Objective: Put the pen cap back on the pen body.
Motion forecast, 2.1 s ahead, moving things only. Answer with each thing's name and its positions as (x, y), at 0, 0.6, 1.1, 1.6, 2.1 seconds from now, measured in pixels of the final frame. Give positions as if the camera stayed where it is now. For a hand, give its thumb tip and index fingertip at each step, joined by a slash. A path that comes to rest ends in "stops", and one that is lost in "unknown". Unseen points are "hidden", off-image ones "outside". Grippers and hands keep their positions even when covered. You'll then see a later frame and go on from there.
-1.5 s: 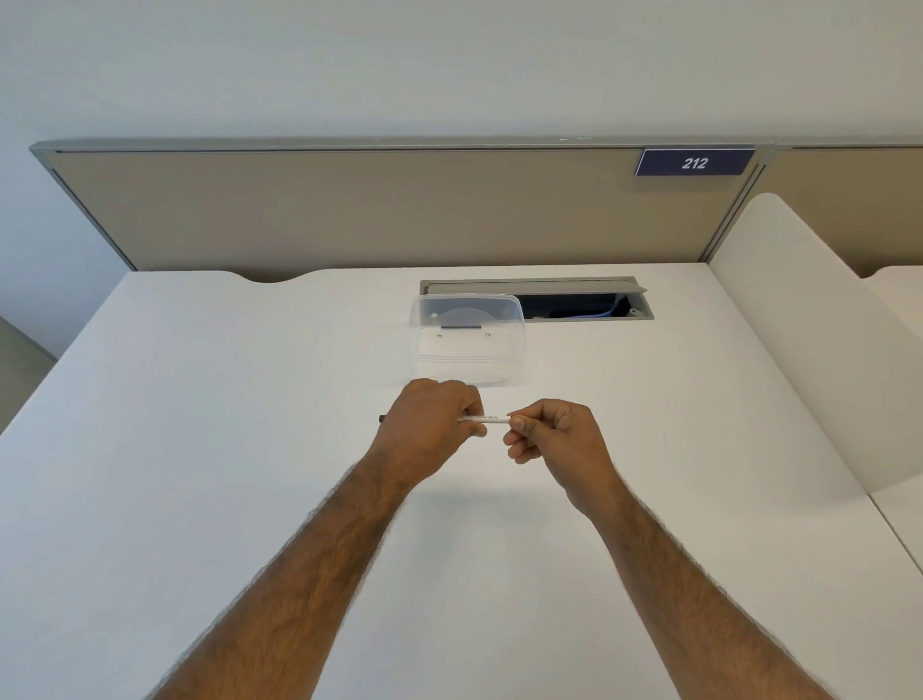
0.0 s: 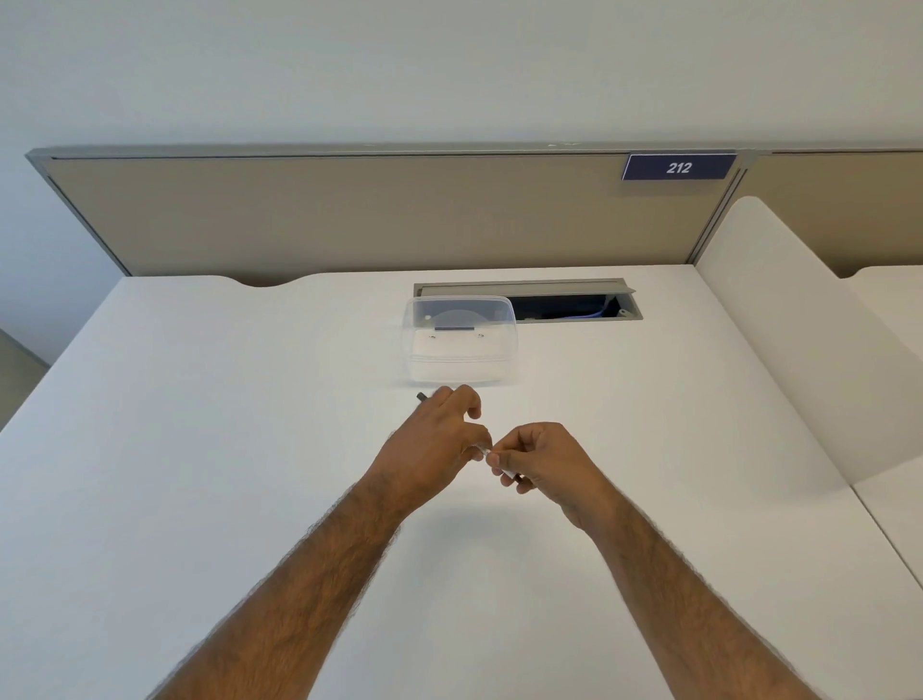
left hand: (476, 450)/(485, 448) (477, 441)/(474, 443) (478, 454)/(476, 456) (475, 464)/(480, 466) (470, 468)/(474, 469)

